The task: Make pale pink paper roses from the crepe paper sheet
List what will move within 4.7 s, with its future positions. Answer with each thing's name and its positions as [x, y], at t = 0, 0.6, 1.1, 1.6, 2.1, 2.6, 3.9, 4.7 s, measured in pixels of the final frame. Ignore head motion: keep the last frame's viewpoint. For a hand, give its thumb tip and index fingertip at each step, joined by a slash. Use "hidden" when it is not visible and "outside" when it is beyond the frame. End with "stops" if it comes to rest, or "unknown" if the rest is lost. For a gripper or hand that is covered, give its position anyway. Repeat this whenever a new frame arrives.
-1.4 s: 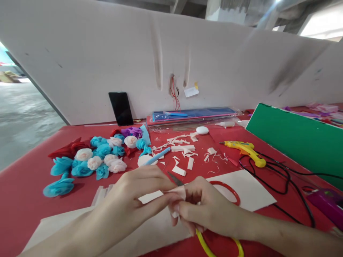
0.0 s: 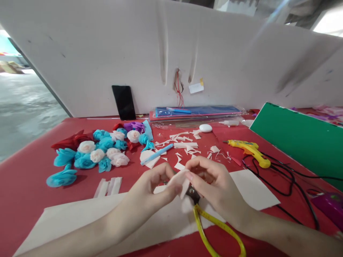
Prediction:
medium stack of pale pink petals: [180, 183] [167, 216] [150, 172] [131, 180] [126, 188] stops
light blue pen-shaped tool: [158, 154] [158, 154] [158, 154] [158, 154] [158, 154] [158, 154] [158, 154] [149, 154]
left hand: [184, 181]/[172, 192] [173, 212]/[165, 256] [116, 207]/[124, 213] [117, 202]/[113, 200] [103, 202]/[106, 208] [117, 194]/[115, 191] [117, 190]/[120, 179] [126, 176]/[127, 170]
right hand: [184, 175]/[184, 179] [167, 208]/[168, 217] [143, 163]/[145, 160] [124, 174]/[128, 168] [116, 189]/[120, 181] [115, 191]/[118, 184] [120, 184]/[123, 176] [150, 155]/[149, 148]

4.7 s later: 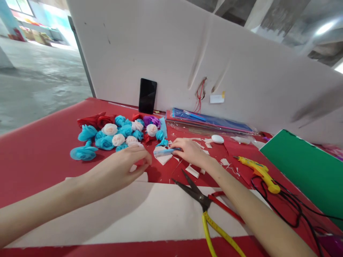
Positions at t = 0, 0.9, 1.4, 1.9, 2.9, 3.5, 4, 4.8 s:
large stack of pale pink petals: [162, 155] [166, 156] [165, 156] [162, 168] [160, 173] [163, 173] [163, 174] [165, 175]
light blue pen-shaped tool: [168, 151] [178, 151] [174, 145] [178, 152] stops
left hand: [150, 167]/[149, 162] [164, 155]/[165, 149] [163, 156]/[165, 148] [164, 166]/[168, 159] [162, 176]/[166, 169] [162, 180]/[165, 172] [162, 177]/[163, 173] [154, 201]/[164, 185]
right hand: [169, 152]/[168, 145] [173, 150]/[174, 145] [167, 153]/[168, 147] [165, 157]/[165, 151] [170, 195]/[165, 188] [180, 190]/[171, 185] [175, 194]/[174, 189] [175, 186]/[175, 191]

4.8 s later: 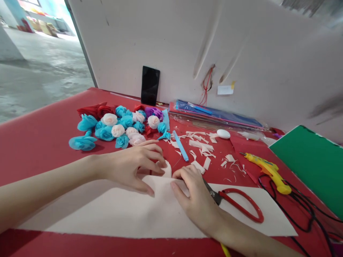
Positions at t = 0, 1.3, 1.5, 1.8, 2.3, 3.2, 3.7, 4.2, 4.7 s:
small stack of pale pink petals: [175, 144] [175, 144] [175, 144] [175, 144] [175, 144] [176, 146] [173, 147] [169, 149] [169, 162]
scissors with red and yellow handles: [215, 197] [210, 192] [215, 189] [217, 191] [222, 195] stops
light blue pen-shaped tool: [181, 146] [181, 146] [181, 146] [181, 146] [181, 137] stops
left hand: [152, 197]/[163, 180] [166, 238]/[172, 193] [165, 235]/[178, 188] [164, 234]/[173, 190] [163, 233]/[169, 191] [162, 228]/[172, 189] [160, 230]/[170, 190] [152, 198]/[173, 181] [151, 188]/[175, 163]
right hand: [175, 182]/[174, 188] [205, 188]/[196, 175] [215, 190]/[204, 176] [197, 167]/[196, 160] [181, 146]/[182, 139] [170, 148]/[168, 144] unknown

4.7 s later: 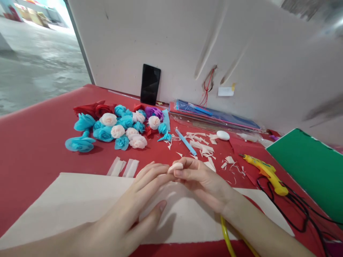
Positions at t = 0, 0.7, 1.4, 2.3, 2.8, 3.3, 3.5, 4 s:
small stack of pale pink petals: [175, 168] [183, 172] [181, 177] [182, 179] stops
left hand: [157, 196]/[182, 170] [163, 211]/[179, 204] [160, 211]/[182, 201] [157, 212]/[186, 196] [158, 211]/[188, 196] [158, 213]/[189, 197] [162, 212]/[190, 199] [175, 224]/[192, 224]
right hand: [172, 175]/[178, 171] [183, 170]/[184, 174] [178, 177]/[175, 174] [180, 184]/[176, 180] [183, 164]/[179, 156] [185, 173]/[178, 166] unknown

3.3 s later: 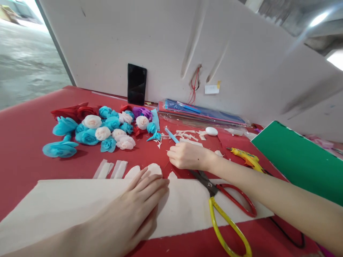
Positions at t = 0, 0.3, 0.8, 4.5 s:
left hand: [147, 208]/[176, 190] [149, 207]/[177, 191] [161, 216]/[178, 214] [184, 241]/[195, 234]

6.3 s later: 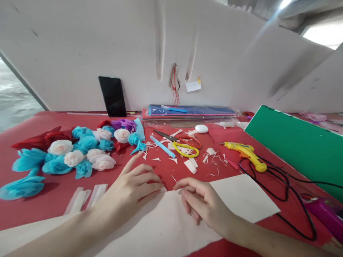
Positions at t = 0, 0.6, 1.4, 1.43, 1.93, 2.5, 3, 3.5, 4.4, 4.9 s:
thin wire stem: [175, 181] [174, 180] [174, 179] [174, 179] [174, 180] [175, 181] [175, 176] [183, 170] [184, 176] [186, 178]
single pale pink petal: hidden hidden hidden hidden hidden [158, 188] [172, 174] [182, 168] [181, 174] [182, 174]
left hand: [160, 187]/[163, 192] [159, 186]/[164, 192] [162, 184]/[164, 191] [162, 185]/[164, 191] [160, 186]/[162, 191] [159, 184]/[157, 193] [169, 165]/[168, 173] [172, 153]/[179, 148] [187, 168]/[190, 167] [181, 172]/[188, 167]
right hand: [180, 194]/[172, 193] [181, 194]/[173, 193] [180, 193]/[172, 194] [180, 193]/[172, 193] [181, 194]/[173, 193] [180, 194]/[173, 195] [186, 190]/[175, 189] [195, 185]/[185, 183] [186, 187]/[176, 204] [186, 184]/[165, 187]

